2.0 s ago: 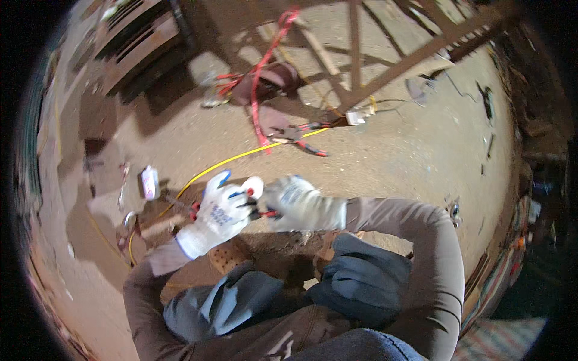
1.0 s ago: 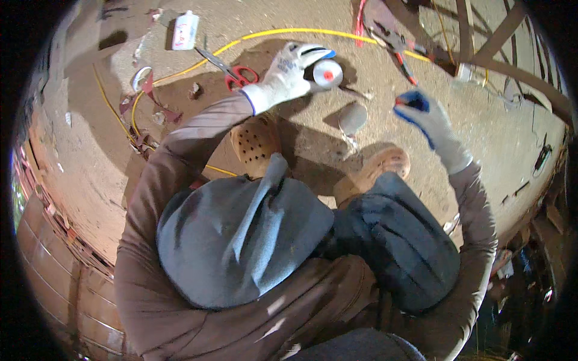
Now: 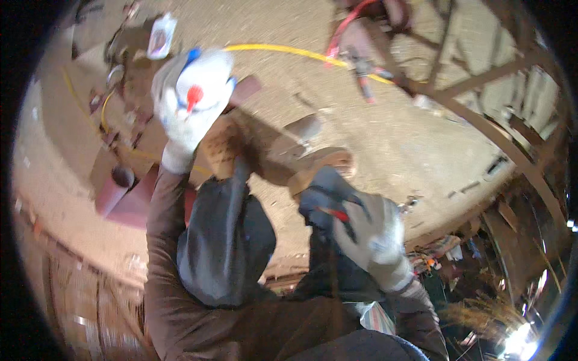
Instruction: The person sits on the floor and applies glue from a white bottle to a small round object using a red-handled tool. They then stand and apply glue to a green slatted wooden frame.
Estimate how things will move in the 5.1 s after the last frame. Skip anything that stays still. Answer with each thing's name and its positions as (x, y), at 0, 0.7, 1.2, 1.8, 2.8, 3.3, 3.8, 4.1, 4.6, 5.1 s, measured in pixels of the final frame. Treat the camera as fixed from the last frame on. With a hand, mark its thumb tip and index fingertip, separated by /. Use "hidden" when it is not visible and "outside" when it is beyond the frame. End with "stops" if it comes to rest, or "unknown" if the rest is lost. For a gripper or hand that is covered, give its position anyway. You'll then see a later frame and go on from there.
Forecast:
white glue bottle with red spout: (202, 83) outside hidden outside hidden hidden hidden hidden hidden hidden
thin red applicator nozzle with clear tip: (336, 214) (323, 318) (326, 308) (328, 304) (375, 295) (419, 265) (484, 250) (517, 257) hidden hidden
left hand: (226, 82)/(204, 59) outside unknown
right hand: (345, 222)/(351, 210) (324, 326)/(338, 311) (378, 327)/(378, 322) (329, 306)/(322, 303) (375, 296)/(371, 295) (421, 265)/(417, 264) (483, 250)/(480, 253) (514, 261)/(513, 259) unknown

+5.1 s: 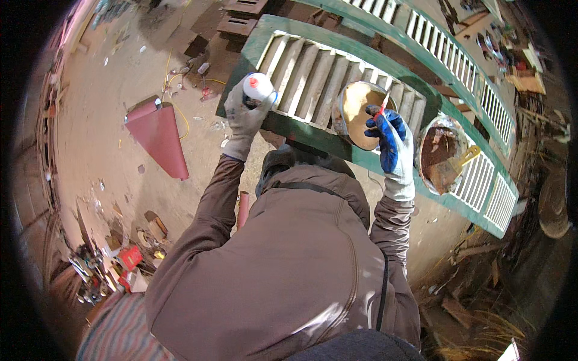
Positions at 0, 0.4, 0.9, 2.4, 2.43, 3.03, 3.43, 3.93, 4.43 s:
white glue bottle with red spout: (258, 88) (264, 96) (261, 75) (243, 174) (239, 175) (194, 166) (206, 139) (197, 135) (198, 131)
thin red applicator nozzle with clear tip: (382, 108) (371, 106) (360, 113) (283, 164) (276, 163) hidden hidden hidden hidden
left hand: (275, 97)/(255, 78) (282, 97)/(259, 85) (273, 84)/(247, 76) (262, 175)/(239, 170) (257, 177)/(235, 172) (202, 160)/(191, 159) (213, 134)/(200, 135) (204, 130)/(193, 133) (205, 126)/(194, 127)
right hand: (381, 119)/(374, 112) (372, 122)/(365, 111) (364, 127)/(357, 114) (285, 166)/(287, 164) (277, 165)/(279, 164) (243, 118)/(245, 123) (237, 98)/(244, 98) (223, 86)/(228, 82) (210, 83)/(212, 81)

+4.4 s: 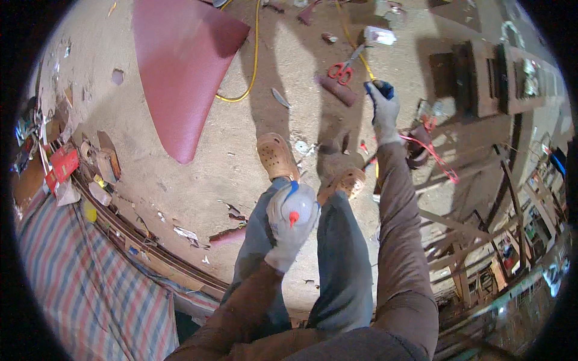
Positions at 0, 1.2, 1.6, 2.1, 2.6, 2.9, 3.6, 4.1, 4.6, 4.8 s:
white glue bottle with red spout: (297, 207) hidden hidden hidden hidden hidden outside outside outside outside

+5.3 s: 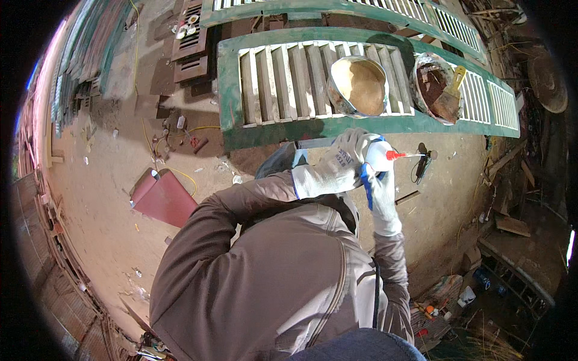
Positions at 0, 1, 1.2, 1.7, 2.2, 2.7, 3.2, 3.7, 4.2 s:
white glue bottle with red spout: (377, 157) (431, 123) (431, 124) (383, 134) (374, 129) (371, 130) (364, 129) (364, 132) (352, 128)
thin red applicator nozzle with clear tip: (406, 155) (462, 120) (467, 123) (429, 134) (421, 128) (416, 127) (410, 124) (411, 129) (397, 122)
left hand: (367, 170)/(375, 134) (337, 66)/(338, 60) (312, 55)/(308, 50) (235, 67)/(226, 58) (249, 83)/(223, 64) (254, 81)/(223, 58) (249, 78)/(220, 56) (243, 76)/(223, 53) (252, 74)/(234, 51)
right hand: (365, 167)/(375, 146) (424, 122)/(430, 111) (424, 123)/(432, 114) (376, 132)/(390, 124) (368, 124)/(386, 119) (363, 126)/(378, 120) (357, 126)/(373, 120) (356, 128)/(372, 124) (342, 127)/(361, 118)

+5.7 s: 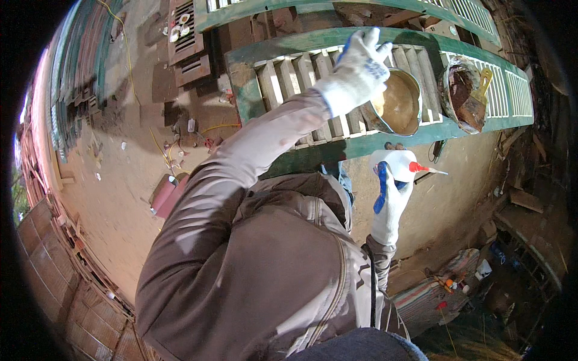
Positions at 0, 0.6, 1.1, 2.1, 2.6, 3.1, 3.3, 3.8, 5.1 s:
white glue bottle with red spout: (394, 165) (410, 167) (399, 159) (395, 152) (392, 150) (376, 146) (378, 149) (351, 129) (322, 88)
thin red applicator nozzle with clear tip: (432, 171) (450, 172) (442, 161) (439, 151) (437, 147) (414, 138) (416, 142) (381, 114) (348, 67)
left hand: (372, 88)/(379, 66) (365, 74)/(364, 68) (249, 68)/(242, 62) (252, 81)/(251, 58) (251, 88)/(245, 65) (258, 86)/(254, 65) (262, 99)/(256, 73) (282, 98)/(264, 71) (319, 117)/(318, 59)
right hand: (380, 166)/(399, 151) (402, 166)/(413, 157) (392, 158)/(406, 145) (389, 152)/(403, 139) (384, 151)/(399, 136) (365, 149)/(381, 131) (365, 152)/(382, 132) (332, 139)/(353, 113) (311, 108)/(321, 79)

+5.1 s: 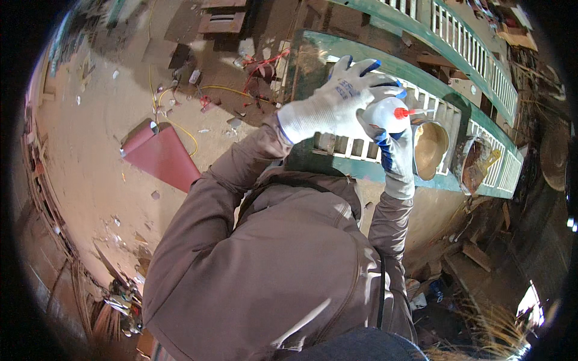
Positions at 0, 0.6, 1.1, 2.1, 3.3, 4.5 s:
white glue bottle with red spout: (388, 116) (373, 95) (398, 92) (409, 97) (421, 105) (427, 108)
thin red applicator nozzle with clear tip: (418, 112) (403, 87) (405, 71) (416, 72) (448, 30) (440, 66)
left hand: (371, 137)/(400, 92) (366, 119)/(385, 83) (395, 115)/(427, 53) (405, 125)/(426, 61) (430, 132)/(443, 45) (419, 134)/(460, 64)
right hand: (379, 132)/(384, 104) (409, 100)/(375, 75) (388, 115)/(428, 93) (419, 115)/(417, 96) (365, 90)/(370, 69) (390, 129)/(465, 109)

